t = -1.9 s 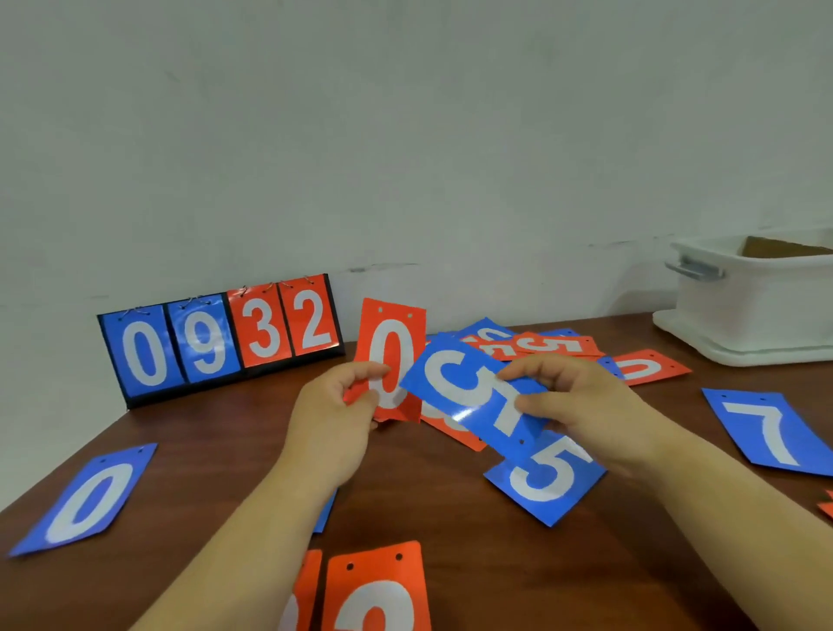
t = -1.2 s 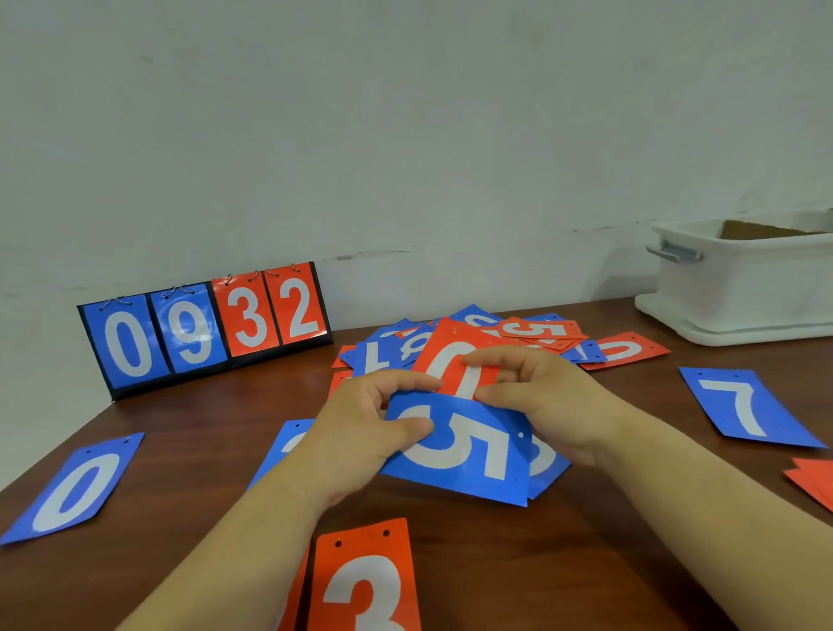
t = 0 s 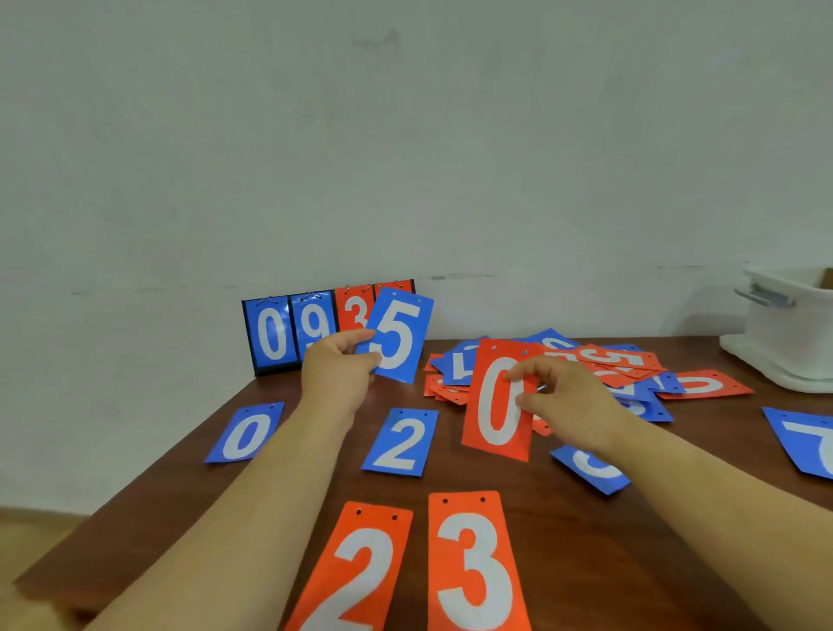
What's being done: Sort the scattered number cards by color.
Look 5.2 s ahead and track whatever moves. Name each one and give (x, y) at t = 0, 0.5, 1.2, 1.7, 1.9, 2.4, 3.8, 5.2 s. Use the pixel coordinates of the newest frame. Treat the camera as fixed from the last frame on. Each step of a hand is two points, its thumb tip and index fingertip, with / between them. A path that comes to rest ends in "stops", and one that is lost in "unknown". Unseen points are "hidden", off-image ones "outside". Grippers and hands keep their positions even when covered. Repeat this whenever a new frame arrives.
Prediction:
red 0 card: (501, 398) (295, 487) (248, 503) (219, 505) stops
blue 5 card: (396, 336) (221, 390) (174, 417) (362, 402) (458, 419) (642, 573) (645, 514) (619, 511)
blue 5 card: (595, 467) (595, 467) (595, 467) (595, 467) (595, 467) (595, 467) (634, 451) (623, 469)
red 3 card: (475, 566) (475, 566) (475, 566) (475, 566) (475, 566) (485, 549) (489, 522) (489, 522)
left hand: (378, 351)/(372, 325) (198, 420)/(196, 394) (150, 447)/(146, 421) (336, 432)/(338, 395) (427, 455)/(439, 418) (492, 530)/(488, 496) (619, 529)/(588, 464) (547, 444)/(543, 415)
right hand: (523, 400)/(505, 380) (292, 487)/(278, 463) (187, 525)/(204, 489) (390, 388)/(387, 371) (476, 399)/(471, 381) (657, 542)/(622, 501) (644, 497)/(637, 496) (616, 413)/(621, 401)

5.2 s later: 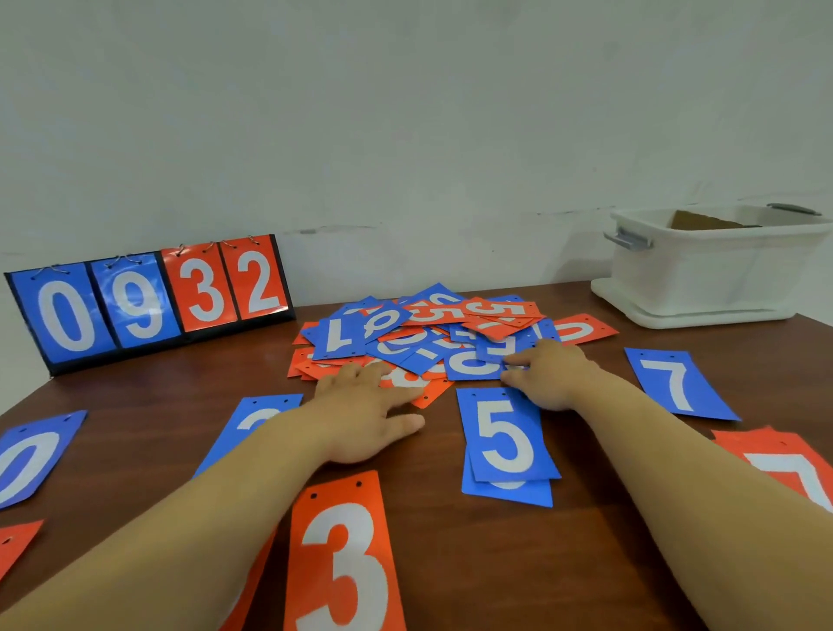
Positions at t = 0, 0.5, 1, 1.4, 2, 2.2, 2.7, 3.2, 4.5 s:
blue 5 card: hidden (509, 347) (474, 322) (409, 364) (387, 358) (395, 361) (406, 365) (404, 367) (381, 306)
blue 6 card: (482, 364) (482, 364) (482, 364) (482, 364) (493, 368) (495, 371) (497, 371) (525, 363) (405, 349)
left hand: (423, 418)/(421, 383) (431, 415)/(428, 383) (421, 378)/(409, 330) (380, 338)/(396, 363) (347, 364)/(354, 343) (358, 370)/(363, 345) (372, 364)/(374, 344) (369, 364)/(374, 344) (377, 337)/(360, 301)
right hand: (496, 371)/(502, 356) (501, 362)/(514, 337) (499, 336)/(481, 322) (445, 376)/(428, 362) (499, 376)/(524, 373) (501, 380)/(521, 365) (502, 381)/(518, 348) (529, 351)/(531, 336) (428, 363)/(433, 336)

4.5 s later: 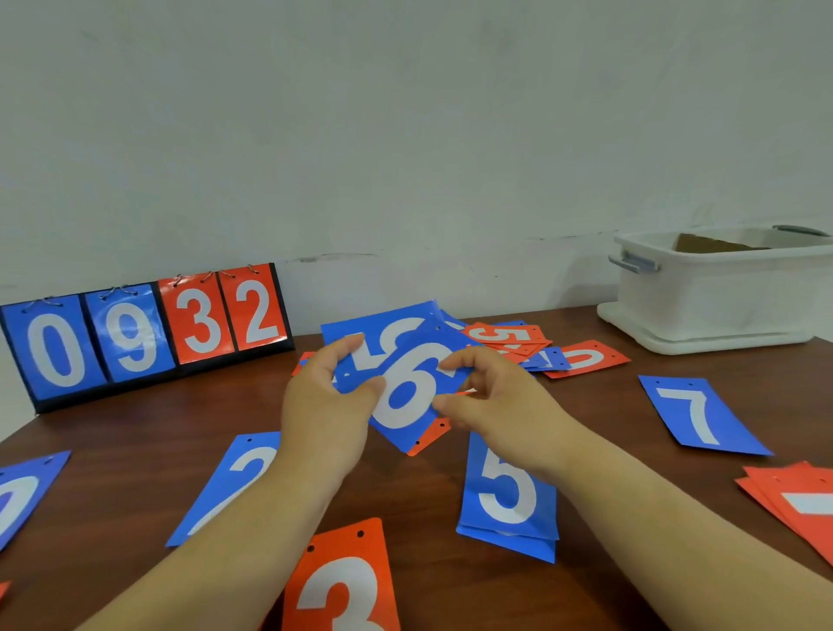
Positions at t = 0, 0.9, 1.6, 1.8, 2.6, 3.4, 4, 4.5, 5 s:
blue 5 card: (384, 337) (459, 421) (507, 466) (508, 474) stops
blue 6 card: (410, 384) (615, 427) stops
blue 1 card: (429, 384) (429, 384) (429, 384) (429, 384) (429, 384) (402, 407) (384, 394) (340, 384) (335, 394)
red 8 card: hidden (462, 395) (462, 395) (462, 395) (462, 395) (462, 395) (462, 395) (462, 395) (414, 411)
left hand: (379, 369)/(362, 331) (412, 408)/(422, 373) (422, 442)/(415, 411) (423, 452)/(404, 423) (424, 450)/(416, 417) (381, 428)/(365, 418) (349, 365)/(342, 358) (328, 390)/(319, 358) (309, 397)/(305, 363)
right hand: (434, 397)/(439, 367) (524, 373)/(523, 359) (499, 458)/(501, 423) (493, 425)/(495, 399) (462, 392)/(468, 367) (403, 431)/(413, 390) (395, 384)/(390, 378) (394, 398)/(401, 370) (409, 420)/(401, 392)

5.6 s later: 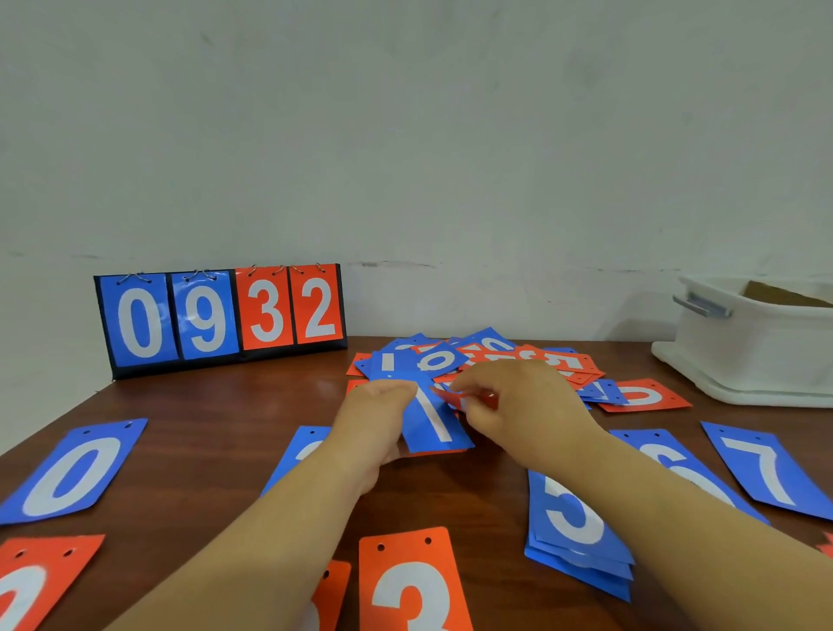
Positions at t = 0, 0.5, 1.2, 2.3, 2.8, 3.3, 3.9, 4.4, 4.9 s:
blue 1 card: (427, 414) (426, 414) (445, 403) (477, 392) (489, 398) (500, 412) (512, 423) (467, 468) (383, 523)
red 8 card: (458, 394) (470, 406) (499, 392) (711, 430) (774, 487) outside outside outside hidden
left hand: (411, 384)/(417, 385) (439, 410)/(436, 380) (448, 403)/(443, 367) (470, 401)/(478, 364) (477, 409)/(493, 374) (485, 431)/(506, 394) (496, 440)/(523, 404) (443, 342)/(444, 323) (421, 359)/(432, 350)
right hand: (469, 390)/(448, 384) (473, 433)/(465, 425) (515, 407)/(514, 380) (793, 449)/(731, 413) outside/(793, 460) outside (637, 466)/(620, 427) (522, 490)/(503, 464) (420, 544)/(405, 517)

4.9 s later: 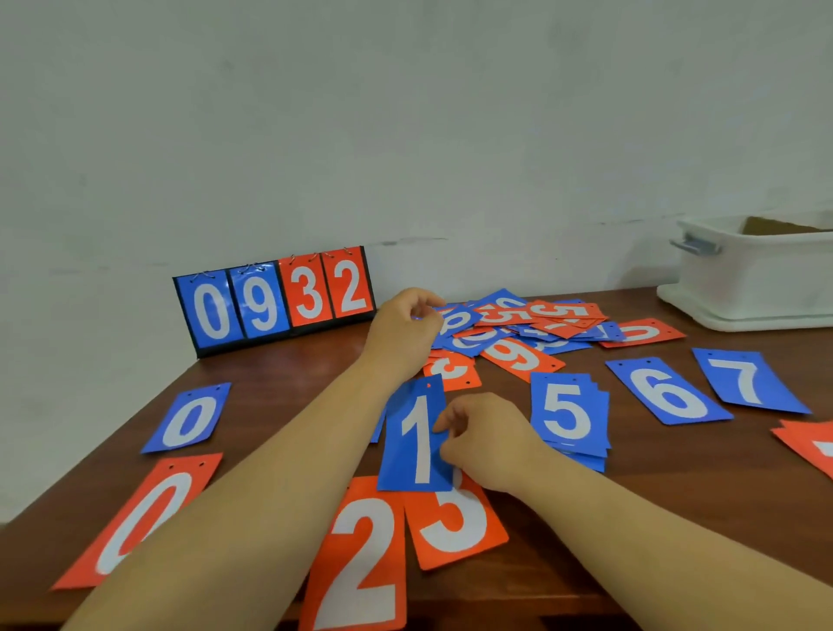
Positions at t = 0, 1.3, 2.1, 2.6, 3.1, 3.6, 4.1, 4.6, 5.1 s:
blue 1 card: (416, 435) (284, 408) stops
red 6 card: (521, 358) (521, 358) (521, 358) (521, 358) (507, 357) (512, 347) (452, 357) (377, 365) (391, 371)
red 3 card: (452, 520) (452, 520) (471, 511) (476, 504) stops
red 2 card: (359, 557) (359, 557) (365, 519) stops
blue 2 card: hidden (342, 412) (364, 403) stops
left hand: (434, 311)/(442, 303) (261, 412)/(260, 387) (363, 505)/(376, 471) (437, 404)/(423, 366) (480, 386)/(473, 368) (481, 372)/(470, 337) (438, 354)/(436, 338) (358, 356)/(359, 334) (374, 359)/(373, 336)
right hand: (445, 444)/(432, 428) (370, 428)/(376, 400) (431, 501)/(434, 456) (517, 377)/(527, 355) (510, 361)/(531, 340) (531, 334)/(532, 326) (459, 346)/(456, 339) (459, 396)/(454, 387) (439, 394)/(457, 382)

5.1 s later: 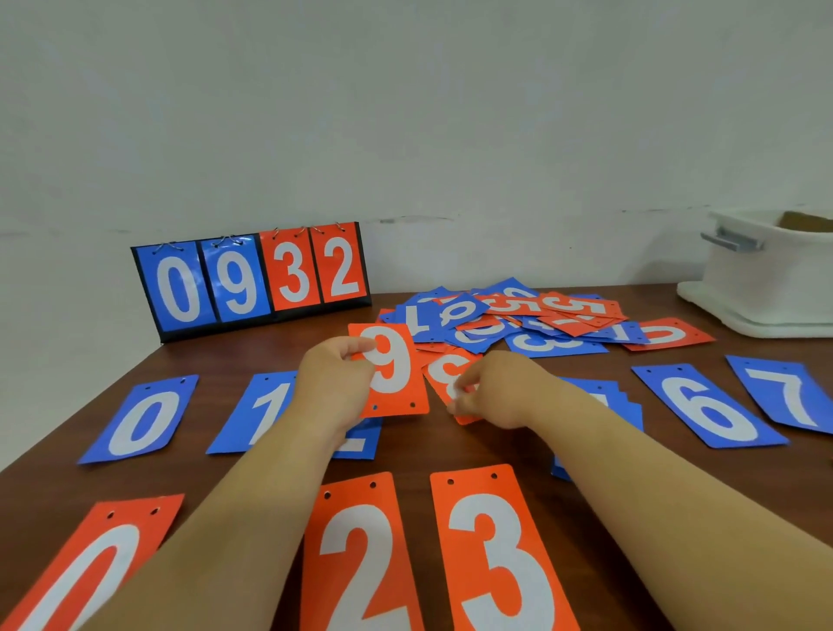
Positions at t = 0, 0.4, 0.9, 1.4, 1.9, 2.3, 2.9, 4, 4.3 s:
red 6 card: (388, 370) (385, 363) (365, 343) (450, 338) (500, 321) (493, 325) (505, 293) (808, 553) (812, 557)
red 3 card: (453, 384) (463, 388) (449, 373) (452, 414) (396, 357) (394, 347) (395, 319) (497, 522) (500, 523)
left hand: (370, 357)/(369, 330) (370, 353)/(361, 323) (352, 343)/(348, 313) (426, 375)/(428, 342) (363, 352)/(367, 328) (361, 351)/(365, 326) (394, 329)/(403, 305) (543, 558)/(527, 567) (546, 552)/(536, 552)
right hand: (445, 401)/(465, 386) (460, 412)/(468, 365) (471, 369)/(443, 339) (464, 361)/(469, 328) (517, 326)/(517, 292) (533, 325)/(526, 290) (537, 313)/(519, 287) outside outside

